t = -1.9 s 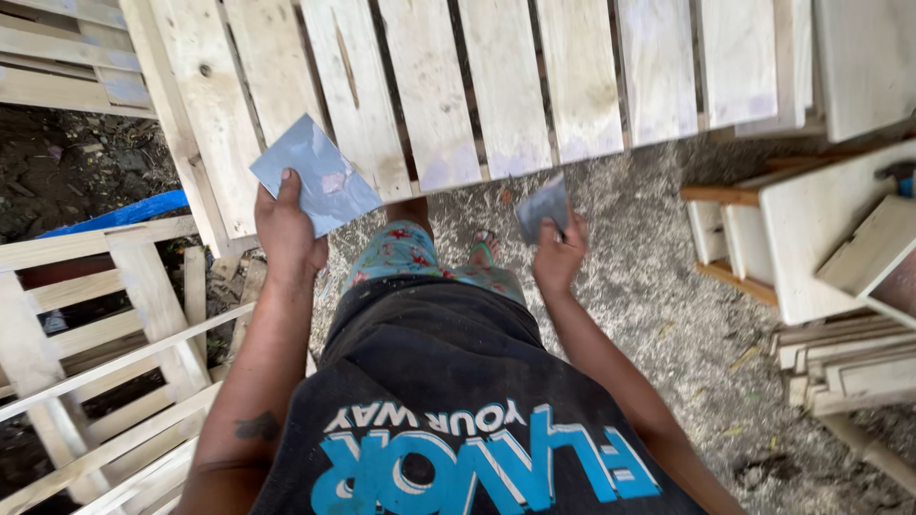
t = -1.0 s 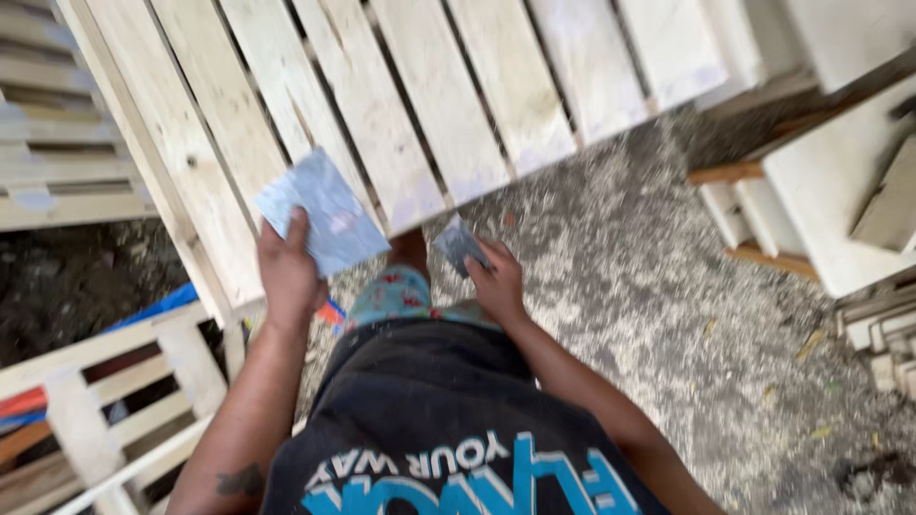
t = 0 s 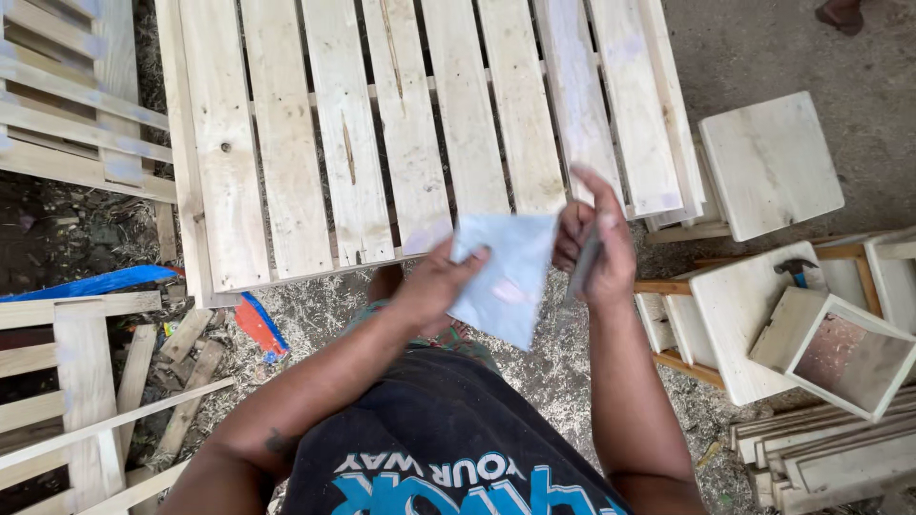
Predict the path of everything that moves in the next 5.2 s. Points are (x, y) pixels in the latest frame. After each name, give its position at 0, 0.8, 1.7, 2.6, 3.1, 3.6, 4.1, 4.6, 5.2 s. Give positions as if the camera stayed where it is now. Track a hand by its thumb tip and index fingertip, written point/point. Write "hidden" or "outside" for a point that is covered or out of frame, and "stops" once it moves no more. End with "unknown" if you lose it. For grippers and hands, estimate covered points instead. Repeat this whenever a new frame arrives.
large blue-gray metal putty scraper: (502, 276) (468, 163) (325, 100) (322, 197) (330, 114) (335, 176) (341, 260) (271, 295) (342, 278)
small dark gray metal putty scraper: (584, 263) (562, 190) (602, 72) (542, 54) (504, 62) (482, 68) (430, 157) (385, 222) (372, 256)
left hand: (492, 242)/(499, 229) (443, 143)/(457, 131) (302, 88)/(323, 80) (298, 161)/(315, 158) (304, 105)/(317, 97) unknown
right hand: (601, 216)/(573, 177) (574, 224)/(548, 209) (614, 63)/(612, 46) (549, 74)/(530, 68) (511, 67)/(495, 66) (490, 59)/(475, 64) (442, 160)/(419, 146) (399, 246)/(370, 232) (329, 225)/(326, 215)

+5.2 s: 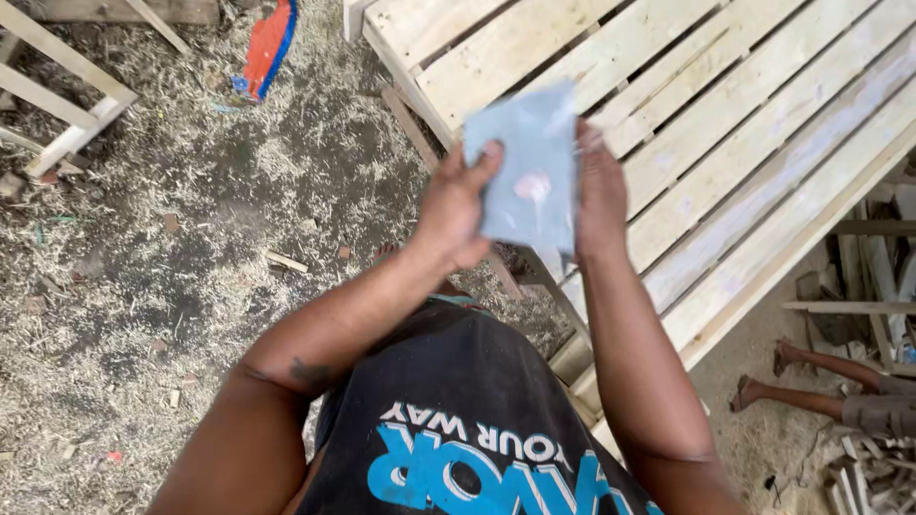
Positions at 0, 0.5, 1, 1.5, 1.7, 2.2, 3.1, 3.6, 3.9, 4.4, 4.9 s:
large blue-gray metal putty scraper: (524, 169) (564, 89) (578, 225) (587, 158) (657, 193) (493, 135) (542, 221) (567, 239) (507, 210) (541, 212) (682, 284)
small dark gray metal putty scraper: (579, 194) (552, 199) (687, 143) (562, 250) (644, 251) (576, 297) (600, 187) (628, 218) (545, 266) (622, 330) (757, 347)
left hand: (498, 150)/(509, 132) (531, 126)/(555, 65) (567, 216)/(601, 167) (547, 230)/(582, 120) (608, 282)/(657, 198) (507, 113)/(532, 143) (516, 196)/(526, 162) (533, 196)/(541, 179) (492, 182)/(511, 163) (537, 202)/(544, 179) (684, 290)/(674, 278)
right hand: (594, 138)/(567, 119) (557, 211)/(568, 203) (667, 170)/(704, 182) (564, 244)/(584, 248) (631, 240)/(659, 247) (569, 332)/(586, 327) (624, 112)/(585, 100) (651, 147)/(635, 103) (539, 242)/(565, 205) (615, 329)/(615, 316) (757, 351)/(756, 346)

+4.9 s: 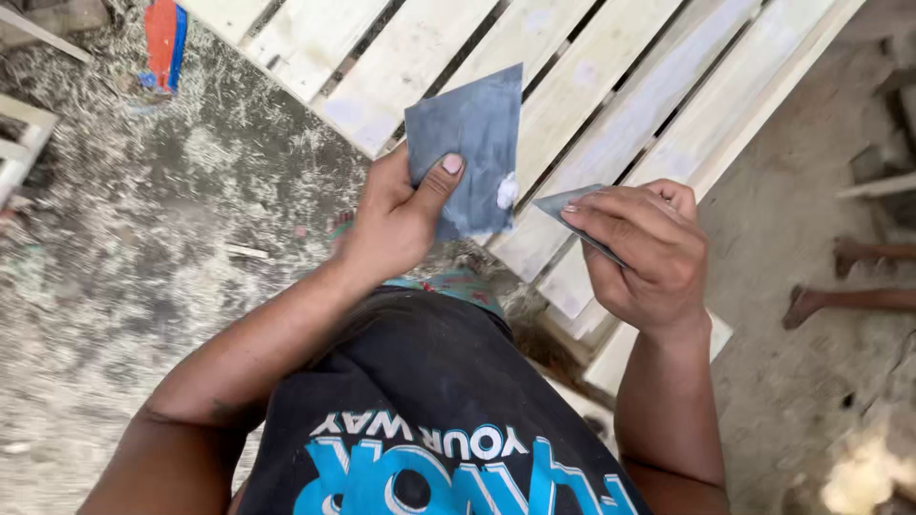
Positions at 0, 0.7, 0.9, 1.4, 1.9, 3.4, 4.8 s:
large blue-gray metal putty scraper: (467, 152) (451, 290) (398, 354) (395, 390) (399, 403) (96, 201) (5, 222)
small dark gray metal putty scraper: (580, 217) (647, 249) (652, 244) (656, 218) (650, 239) (388, 174) (314, 46)
left hand: (456, 157)/(467, 149) (417, 309)/(413, 313) (382, 371)/(386, 356) (381, 409)/(383, 385) (381, 423)/(380, 396) (34, 213)/(53, 179) outside
right hand: (589, 224)/(568, 215) (670, 236)/(647, 247) (676, 228)/(655, 241) (673, 223)/(648, 232) (664, 237)/(648, 246) (390, 166)/(389, 127) (341, 79)/(306, 75)

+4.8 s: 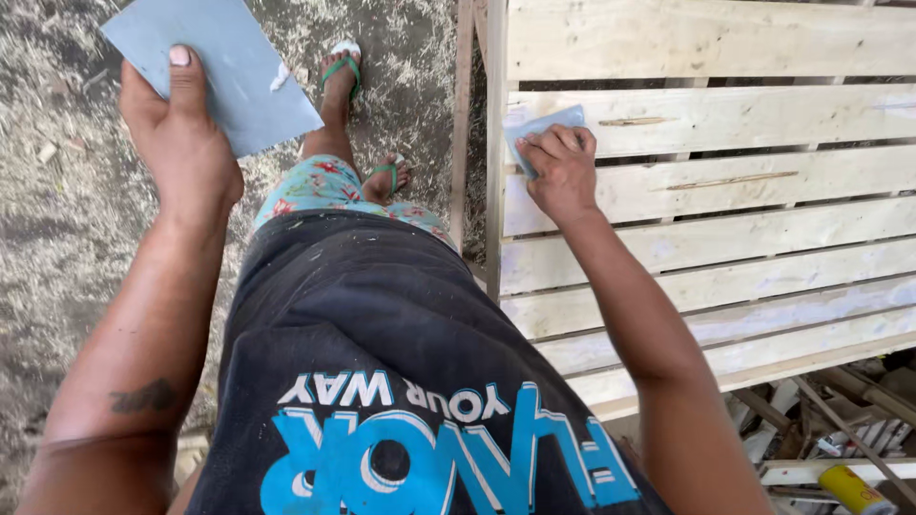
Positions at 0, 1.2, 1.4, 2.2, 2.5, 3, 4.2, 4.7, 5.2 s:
large blue-gray metal putty scraper: (215, 69) outside outside outside outside outside outside outside outside
small dark gray metal putty scraper: (544, 139) (542, 146) (561, 160) (445, 163) (470, 115) (476, 71) (704, 36) (694, 67) outside
left hand: (174, 55)/(170, 33) outside outside outside outside outside outside outside outside
right hand: (534, 173)/(519, 149) (517, 183)/(515, 147) (562, 179)/(553, 149) (450, 178)/(456, 182) (470, 130)/(473, 132) (483, 107)/(479, 104) (776, 103)/(748, 100) (708, 72)/(710, 104) outside

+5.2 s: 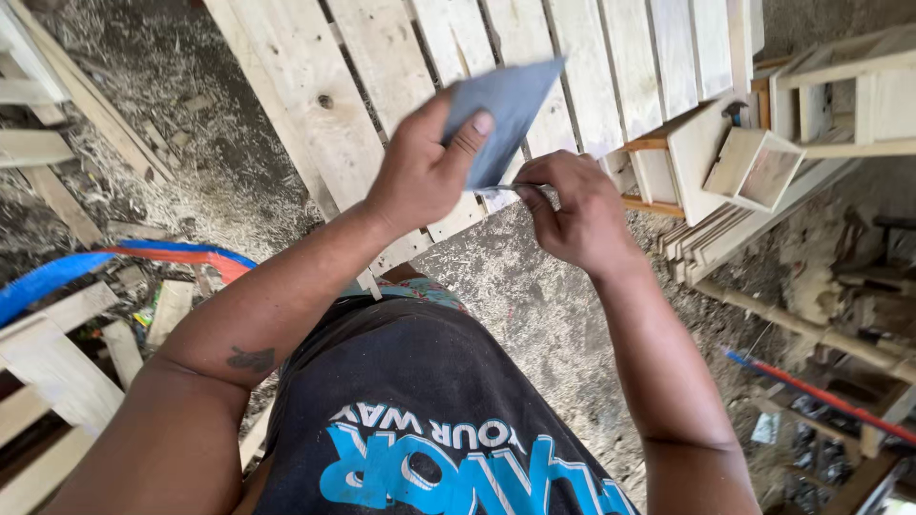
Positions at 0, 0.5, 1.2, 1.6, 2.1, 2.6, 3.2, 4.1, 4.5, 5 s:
large blue-gray metal putty scraper: (501, 120) (318, 106) (286, 180) (333, 329) (372, 358) (344, 391) (203, 347) outside outside outside
small dark gray metal putty scraper: (504, 187) (477, 108) (505, 93) (522, 69) (516, 74) (528, 52) (437, 181) outside outside outside
left hand: (464, 113)/(481, 98) (301, 110)/(321, 127) (264, 196)/(265, 171) (331, 354)/(318, 321) (367, 382)/(351, 356) (335, 420)/(317, 389) (175, 375)/(155, 349) outside outside outside
right hand: (526, 187)/(527, 185) (481, 114)/(478, 102) (515, 111)/(497, 114) (542, 57)/(524, 81) (541, 90)/(513, 105) (547, 71)/(511, 81) (464, 188)/(436, 177) outside outside outside

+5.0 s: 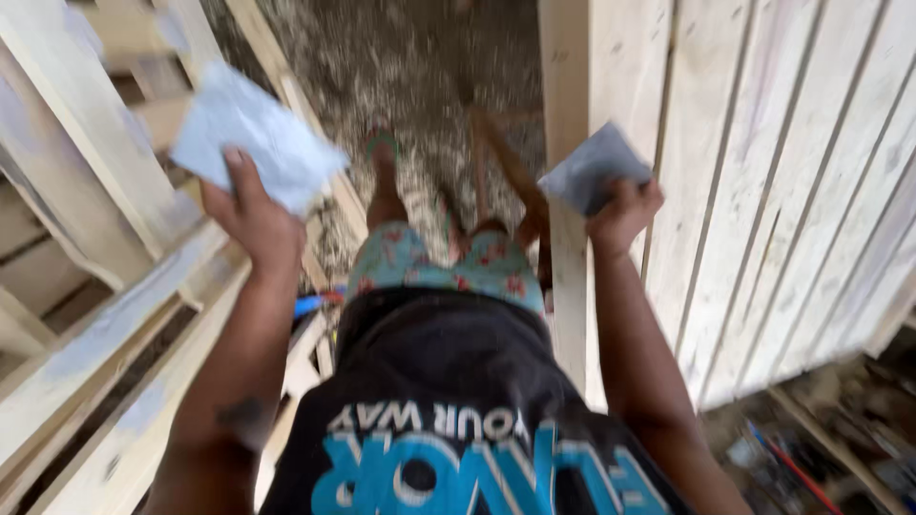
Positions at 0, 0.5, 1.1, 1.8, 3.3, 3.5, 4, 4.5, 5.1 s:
large blue-gray metal putty scraper: (258, 140) (252, 88) (299, 20) (266, 61) outside (161, 44) outside hidden hidden
small dark gray metal putty scraper: (595, 172) (619, 172) (604, 180) (612, 171) (624, 151) (658, 84) outside outside outside
left hand: (226, 152)/(220, 129) (217, 88)/(222, 76) (269, 11)/(276, 3) (231, 42)/(224, 24) outside (118, 21)/(122, 7) outside unknown
right hand: (621, 183)/(617, 173) (639, 174)/(633, 140) (630, 191)/(632, 167) (629, 182)/(634, 163) (650, 156)/(650, 148) (668, 116)/(668, 98) outside outside outside

